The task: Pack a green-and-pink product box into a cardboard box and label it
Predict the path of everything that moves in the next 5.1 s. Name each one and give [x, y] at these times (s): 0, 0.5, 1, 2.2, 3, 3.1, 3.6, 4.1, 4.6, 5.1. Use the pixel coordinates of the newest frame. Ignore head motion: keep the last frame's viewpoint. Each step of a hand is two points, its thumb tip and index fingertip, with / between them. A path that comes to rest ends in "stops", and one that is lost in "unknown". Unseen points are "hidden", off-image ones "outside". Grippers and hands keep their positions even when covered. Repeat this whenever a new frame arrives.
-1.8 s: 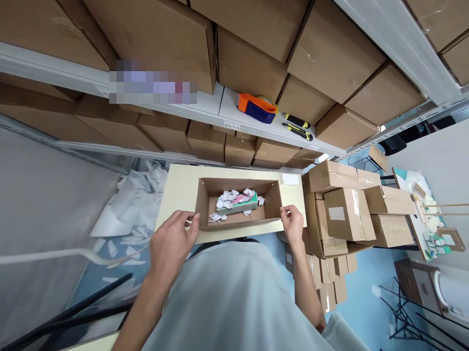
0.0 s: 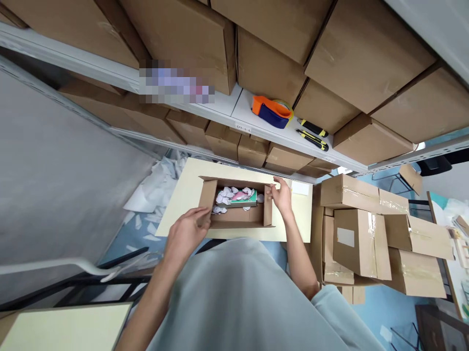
long brown cardboard box: [236, 204] [235, 203] [236, 209] [237, 214] [238, 210] [239, 210] [241, 210] [240, 209] [234, 210] [231, 205]
left hand: [206, 219]/[211, 213] [204, 198]/[198, 197] [212, 201]/[202, 196] [207, 233]/[212, 204] [209, 205]/[210, 201] [212, 206]/[211, 200] [213, 206]/[211, 199] [215, 205]/[213, 198] [220, 187]/[224, 181] [251, 132]/[257, 126]
right hand: [271, 184]/[271, 177] [269, 206]/[274, 203] [262, 203]/[273, 202] [268, 233]/[268, 206] [265, 209]/[269, 206] [265, 209]/[269, 206] [267, 211]/[272, 207] [269, 211]/[272, 206] [271, 196]/[269, 192] [271, 121]/[271, 108]

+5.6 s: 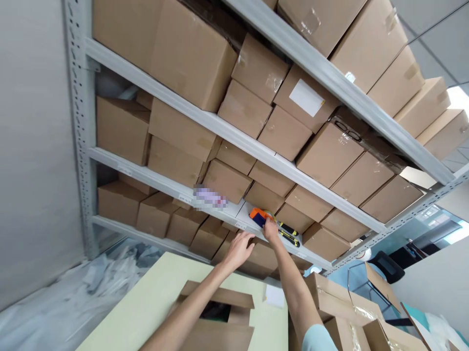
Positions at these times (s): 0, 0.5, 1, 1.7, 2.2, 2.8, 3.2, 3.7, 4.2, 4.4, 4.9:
long brown cardboard box: [213, 318] [213, 318] [213, 318] [213, 318] [213, 318] [210, 317] [208, 320] [205, 329] [208, 333] [211, 332] [212, 331]
orange and blue tape dispenser: [259, 217] [244, 263] [231, 291] [214, 316] [203, 329] [229, 297] [225, 303] [217, 313] [215, 311] [215, 311] [218, 316]
left hand: [250, 243]/[254, 238] [234, 284]/[233, 279] [217, 317]/[219, 313] [181, 307]/[191, 293] [176, 323]/[177, 335] [177, 302]/[172, 318] [177, 304]/[169, 320] [174, 311]/[166, 327] [179, 316]/[173, 325] [171, 322]/[164, 318] [181, 317]/[181, 313]
right hand: [265, 226]/[265, 219] [239, 280]/[241, 275] [222, 299]/[218, 302] [207, 335]/[211, 329] outside [226, 307]/[236, 309] [221, 310]/[232, 315] [212, 324]/[225, 323] [208, 321]/[222, 321] [206, 322]/[222, 322] [207, 333]/[224, 331]

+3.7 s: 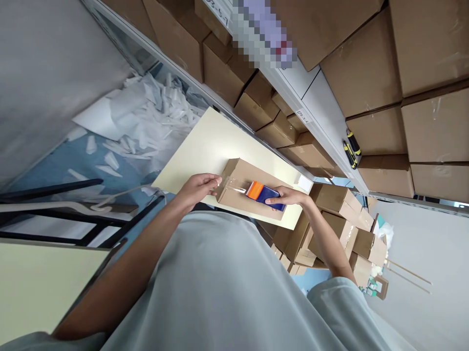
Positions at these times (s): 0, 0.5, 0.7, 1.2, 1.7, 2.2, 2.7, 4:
long brown cardboard box: [251, 190] [251, 190] [253, 190] [253, 191] [249, 189] [251, 190] [253, 190] [281, 200]
orange and blue tape dispenser: [265, 195] [264, 193] [266, 194] [269, 199] [315, 219] [318, 219] [308, 213] [335, 164]
left hand: [228, 179]/[221, 182] [230, 177]/[225, 177] [224, 178]/[217, 169] [232, 179]/[231, 173] [231, 177]/[227, 173] unknown
right hand: [264, 208]/[271, 205] [261, 206]/[270, 203] [260, 207]/[270, 204] [260, 212]/[271, 210] [314, 229]/[315, 229] [318, 228]/[319, 229] [304, 221]/[308, 220] [328, 174]/[329, 168]

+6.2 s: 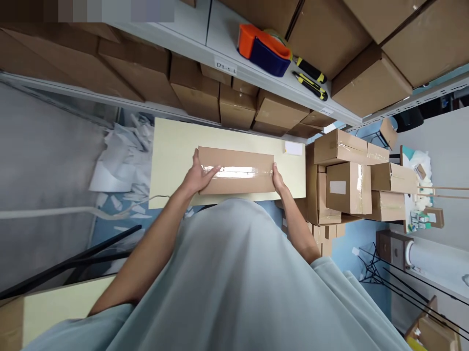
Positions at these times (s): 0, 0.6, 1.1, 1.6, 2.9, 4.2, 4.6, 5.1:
long brown cardboard box: [237, 172] [234, 176] [245, 155] [245, 165] [246, 160] stops
white adhesive label: [293, 148] [293, 148] [293, 148] [293, 148] [293, 148] [297, 153] [297, 155] [298, 162]
left hand: [220, 167]/[194, 149] [211, 174]/[201, 158] [205, 168]/[206, 156] [203, 182]/[207, 176] [283, 163]/[279, 153] [288, 158]/[292, 149] stops
right hand: [275, 162]/[264, 167] [271, 169]/[268, 165] [276, 173]/[277, 166] [279, 184]/[273, 179] [280, 155]/[278, 146] [303, 156]/[299, 159] [304, 160]/[299, 163] [303, 169]/[299, 170]

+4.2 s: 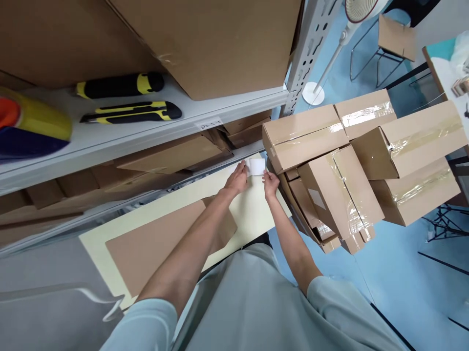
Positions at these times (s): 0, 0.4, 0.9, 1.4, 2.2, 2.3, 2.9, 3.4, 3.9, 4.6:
white adhesive label: [256, 167] [260, 168] [266, 175] [280, 197] [93, 302] [88, 314] outside [70, 326] [70, 303] [73, 317]
left hand: [246, 183]/[248, 166] [247, 181]/[253, 166] [247, 181]/[252, 167] [259, 189]/[257, 180] [79, 331]/[110, 300] [74, 344]/[105, 311] outside outside outside/[93, 333] outside
right hand: [264, 169]/[262, 174] [268, 172]/[266, 177] [275, 181]/[272, 184] [289, 203]/[285, 205] [101, 330]/[131, 301] [75, 341]/[117, 301] outside outside/[100, 350] outside/[104, 330] [66, 344]/[110, 304]

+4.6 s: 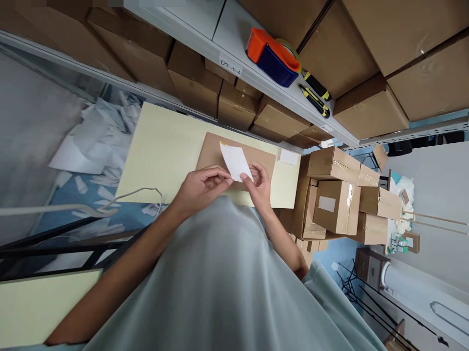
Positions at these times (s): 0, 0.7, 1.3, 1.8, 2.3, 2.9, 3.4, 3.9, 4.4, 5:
white adhesive label: [236, 162] [222, 178] [181, 165] [191, 164] [208, 152] [234, 168] [246, 166] [236, 171] [236, 169] [237, 166]
translucent label backing sheet: hidden [216, 176] [122, 153] hidden hidden hidden hidden hidden hidden hidden
left hand: [234, 181]/[230, 184] [210, 186]/[207, 189] [96, 154]/[97, 157] unknown
right hand: [242, 171]/[243, 170] [237, 180]/[235, 184] [209, 176]/[216, 182] [204, 171]/[211, 179] [218, 165]/[222, 172] [224, 196]/[221, 197] [258, 175]/[254, 178] [242, 183]/[241, 188] [238, 187]/[238, 192] [246, 171]/[245, 174]

